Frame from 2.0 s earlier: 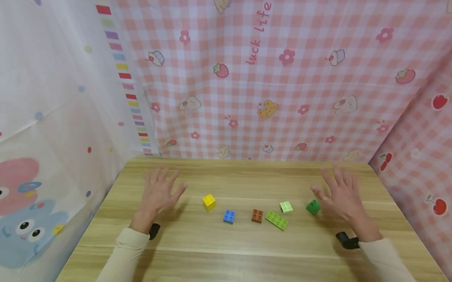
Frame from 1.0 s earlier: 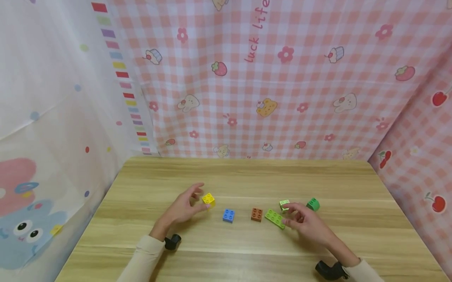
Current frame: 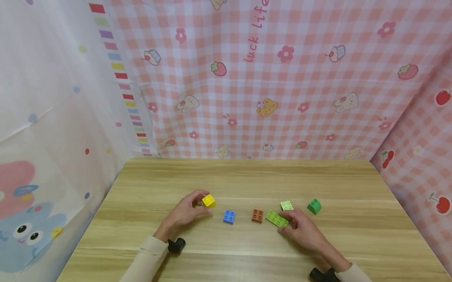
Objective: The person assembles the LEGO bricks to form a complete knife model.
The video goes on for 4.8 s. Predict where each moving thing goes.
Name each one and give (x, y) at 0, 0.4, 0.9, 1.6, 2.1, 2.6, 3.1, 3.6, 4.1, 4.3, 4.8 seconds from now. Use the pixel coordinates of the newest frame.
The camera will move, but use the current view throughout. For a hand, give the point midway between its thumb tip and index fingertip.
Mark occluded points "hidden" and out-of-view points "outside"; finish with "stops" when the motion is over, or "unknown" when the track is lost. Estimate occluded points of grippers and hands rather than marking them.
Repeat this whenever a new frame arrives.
yellow square brick: (208, 201) (209, 202) (211, 208) (215, 219) (215, 222) (214, 225) stops
long lime green plate: (277, 219) (277, 218) (278, 217) (253, 210) (226, 214) (216, 217) stops
left hand: (210, 198) (211, 200) (212, 205) (215, 217) (215, 219) stops
right hand: (275, 218) (275, 217) (275, 215) (252, 209) (226, 213) (216, 215) stops

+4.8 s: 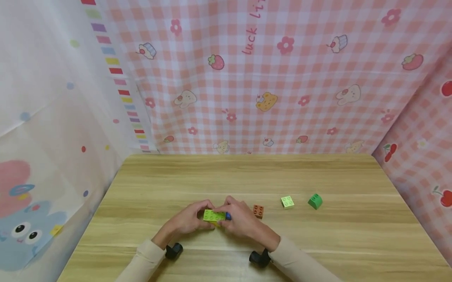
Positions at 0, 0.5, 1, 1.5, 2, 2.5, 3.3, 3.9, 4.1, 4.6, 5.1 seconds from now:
blue square brick: (228, 215) (228, 215) (228, 215) (228, 215) (228, 215) (230, 213) (230, 214) (231, 214) (231, 212) (232, 202) (225, 200)
right hand: (215, 213) (215, 214) (216, 213) (223, 207) (228, 209) (229, 210) (228, 211) (229, 211) (230, 208) (231, 198) (226, 197)

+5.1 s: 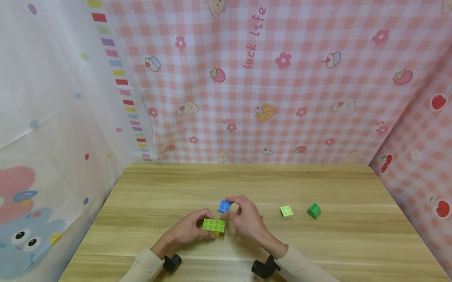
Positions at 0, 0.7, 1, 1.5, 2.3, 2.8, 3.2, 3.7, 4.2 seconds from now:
blue square brick: (225, 207) (214, 217) (213, 221) stops
right hand: (225, 204) (214, 213) (212, 217) stops

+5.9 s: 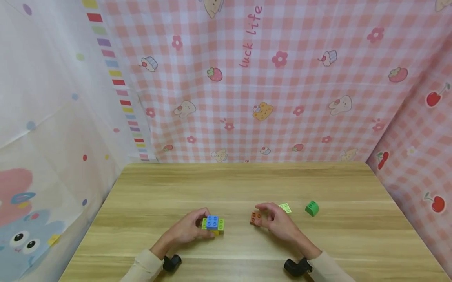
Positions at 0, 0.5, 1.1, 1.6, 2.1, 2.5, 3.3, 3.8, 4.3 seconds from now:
brown square brick: (256, 219) (256, 218) (256, 218) (256, 218) (251, 211) (243, 205) (230, 203) (219, 209) (214, 213)
right hand: (253, 211) (253, 214) (253, 215) (253, 215) (247, 208) (241, 203) (227, 201) (218, 206) (212, 211)

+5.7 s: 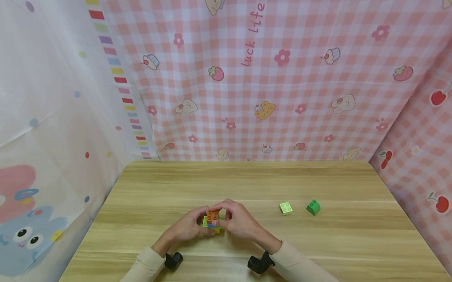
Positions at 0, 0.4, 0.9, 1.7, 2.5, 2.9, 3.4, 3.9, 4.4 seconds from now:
right hand: (211, 214) (211, 214) (211, 213) (211, 214) (211, 214) (215, 212) (246, 200) (272, 198) (278, 201)

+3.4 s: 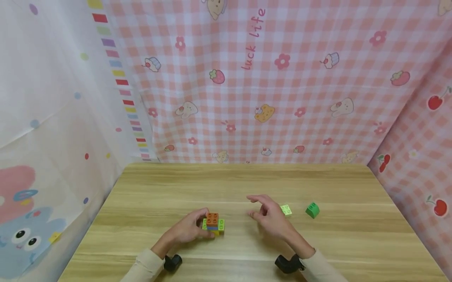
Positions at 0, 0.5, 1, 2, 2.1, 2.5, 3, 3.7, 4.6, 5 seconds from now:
pale green square brick: (286, 210) (286, 210) (286, 210) (285, 209) (285, 209) (284, 208) (275, 203) (252, 200) (219, 208) (211, 214)
right hand: (246, 202) (271, 200) (278, 203) (279, 205) (280, 206) (278, 205) (270, 200) (249, 197) (218, 208) (210, 213)

